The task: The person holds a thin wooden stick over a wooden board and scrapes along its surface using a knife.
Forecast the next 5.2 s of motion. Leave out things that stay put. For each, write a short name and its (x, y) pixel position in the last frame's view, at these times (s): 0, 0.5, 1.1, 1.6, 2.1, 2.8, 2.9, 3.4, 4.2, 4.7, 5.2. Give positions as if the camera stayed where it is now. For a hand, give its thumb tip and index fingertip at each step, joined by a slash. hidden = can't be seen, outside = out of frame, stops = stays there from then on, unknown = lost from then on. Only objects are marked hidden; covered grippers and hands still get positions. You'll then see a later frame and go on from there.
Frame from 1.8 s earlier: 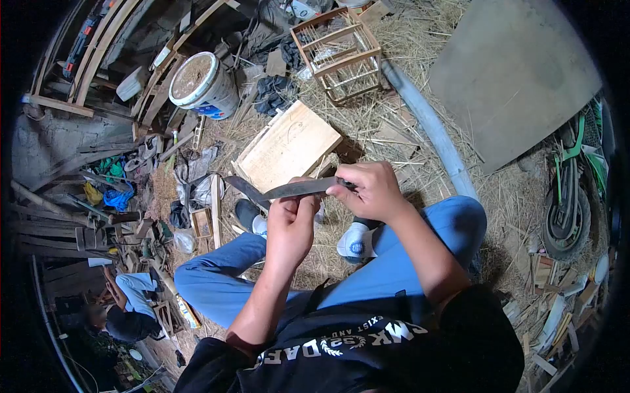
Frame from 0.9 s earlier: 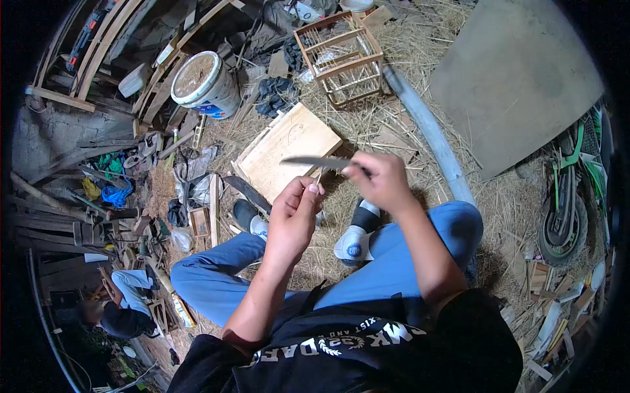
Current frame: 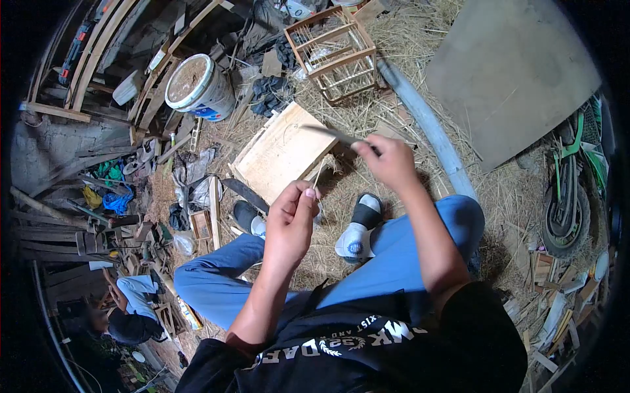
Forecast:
small knife with black handle: (344, 139) (345, 145) (260, 123) (307, 97) (485, 45) (161, 135) (222, 82) (296, 50) (306, 83) (333, 131) (328, 140)
thin wooden stick: (321, 169) (262, 176) (195, 196) (191, 202) (144, 286) (154, 274) (171, 232) (218, 137) (269, 125) (301, 169) (293, 174)
left hand: (313, 189)/(320, 195) (228, 153)/(236, 150) (153, 234)/(154, 229) (149, 238)/(150, 233) (121, 298)/(116, 287) (148, 294)/(151, 297) (158, 268)/(159, 274) (178, 182)/(178, 179) (241, 152)/(242, 150) (271, 184)/(271, 185) (263, 195)/(263, 197)
right hand: (358, 145)/(369, 151) (351, 147)/(352, 171) (266, 135)/(262, 151) (293, 136)/(297, 137) (325, 165)/(380, 201) (185, 200)/(218, 217) (216, 140)/(240, 148) (284, 70)/(296, 73) (298, 95)/(307, 100) (327, 144)/(336, 147) (322, 146)/(328, 151)

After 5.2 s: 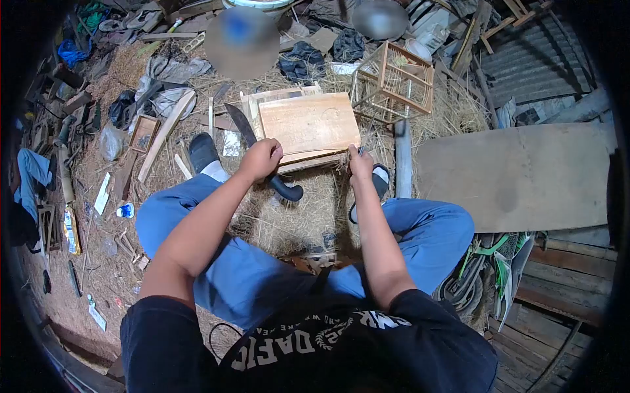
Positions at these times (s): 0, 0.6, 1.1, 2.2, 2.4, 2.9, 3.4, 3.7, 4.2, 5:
small knife with black handle: (358, 145) (304, 154) (306, 153) (329, 149) (333, 147) (340, 148) (351, 146) (342, 147) (312, 155) (308, 153)
left hand: (281, 151)/(277, 152) (276, 152)/(271, 154) (276, 157)/(262, 152) (277, 159)/(262, 155) (275, 157)/(260, 153) (276, 156)/(261, 153) (278, 155)/(262, 150) (278, 156)/(262, 153) stops
right hand: (350, 145)/(350, 152) (308, 160)/(313, 167) (309, 158)/(314, 172) (332, 155)/(333, 167) (335, 152)/(336, 166) (336, 157)/(339, 167) (352, 152)/(352, 164) (346, 155)/(348, 166) (314, 162)/(319, 175) (313, 162)/(319, 175)

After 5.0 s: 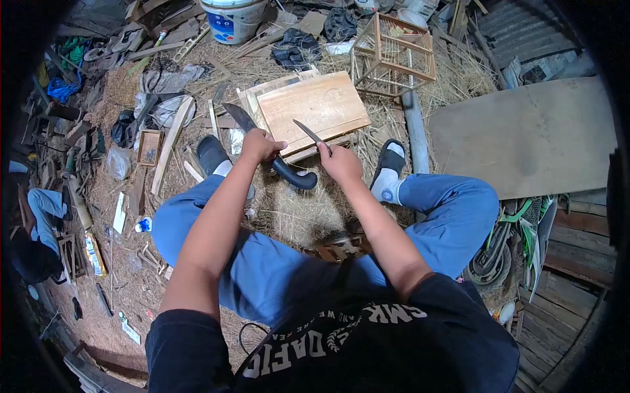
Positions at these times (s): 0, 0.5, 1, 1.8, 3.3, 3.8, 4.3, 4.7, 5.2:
small knife with black handle: (315, 138) (315, 137) (326, 134) (335, 132) hidden (455, 56) (483, 32) (484, 31) (488, 36)
thin wooden stick: (327, 131) (326, 129) (327, 130) (327, 129) (329, 130) (386, 70) (412, 33) (421, 32) (426, 36)
left hand: (285, 146)/(270, 150) (285, 147)/(269, 149) (285, 145)/(269, 149) (287, 147)/(270, 152) (286, 144)/(269, 149) (325, 96)/(320, 100) (337, 58)/(334, 62) (349, 53)/(346, 57) (357, 57)/(354, 58)
right hand: (321, 146)/(330, 159) (319, 142)/(326, 155) (335, 139)/(341, 153) (342, 138)/(352, 149) (377, 123)/(374, 135) (442, 54)/(438, 56) (472, 34)/(461, 32) (469, 27)/(463, 33) (473, 30)/(465, 26)

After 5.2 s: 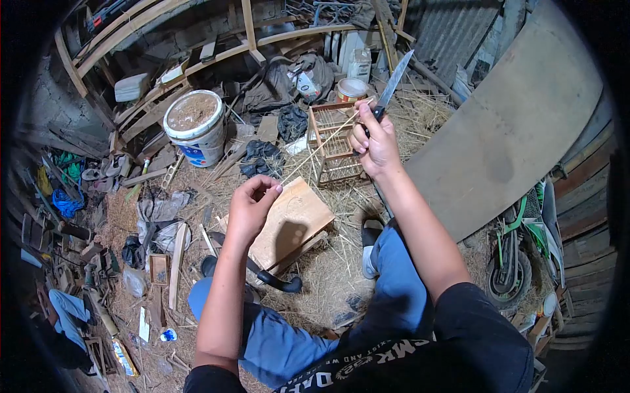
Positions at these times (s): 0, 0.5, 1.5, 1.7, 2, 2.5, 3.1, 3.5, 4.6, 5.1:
small knife with black handle: (383, 101) (379, 102) (351, 98) (342, 101) (337, 138) (320, 224) (324, 222) (323, 219) (305, 230) (297, 238)
thin wooden stick: (326, 141) (322, 144) (301, 138) (294, 144) (292, 196) (287, 226) stops
left hand: (279, 188)/(278, 189) (277, 189)/(275, 193) (261, 176)/(260, 178) (257, 177)/(256, 179) (253, 207)/(250, 209) (262, 238)/(258, 241) (252, 244)/(247, 247) stops
right hand: (366, 105)/(359, 106) (357, 108)/(358, 109) (333, 108)/(335, 109) (326, 115)/(328, 115) (331, 146)/(333, 152) (322, 228)/(324, 235) (324, 226)/(328, 233) (324, 223)/(330, 232) (306, 234)/(310, 244) (303, 240)/(307, 248)

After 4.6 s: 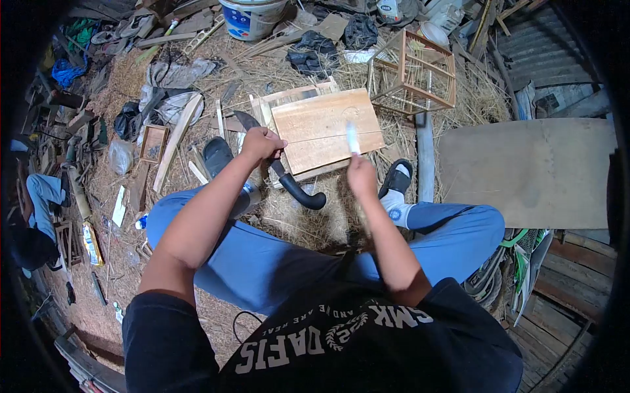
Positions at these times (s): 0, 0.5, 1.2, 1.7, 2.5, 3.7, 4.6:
small knife with black handle: (353, 147) (341, 151) (346, 150) (351, 149) (311, 162) (358, 147) (358, 145)
right hand: (355, 153)/(351, 164) (347, 158)/(345, 167) (348, 154)/(345, 167) (347, 158)/(344, 169) (322, 166)/(322, 175) (359, 151)/(357, 164) (359, 151)/(358, 165)

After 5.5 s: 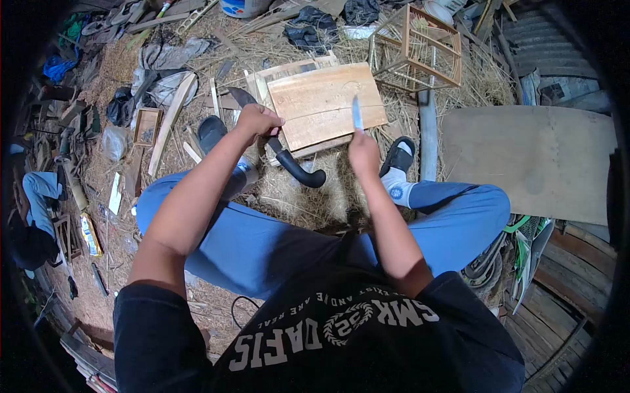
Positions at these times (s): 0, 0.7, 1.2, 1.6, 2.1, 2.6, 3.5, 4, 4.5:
small knife with black handle: (357, 123) (322, 130) (326, 128) (334, 128) (357, 117) (346, 122) (343, 124) (325, 130) (333, 124)
right hand: (352, 133)/(348, 145) (325, 138)/(324, 150) (330, 135)/(329, 149) (339, 133)/(340, 146) (360, 125)/(358, 138) (348, 129)/(348, 142) (344, 132)/(340, 144) (330, 134)/(332, 148) (335, 131)/(334, 144)

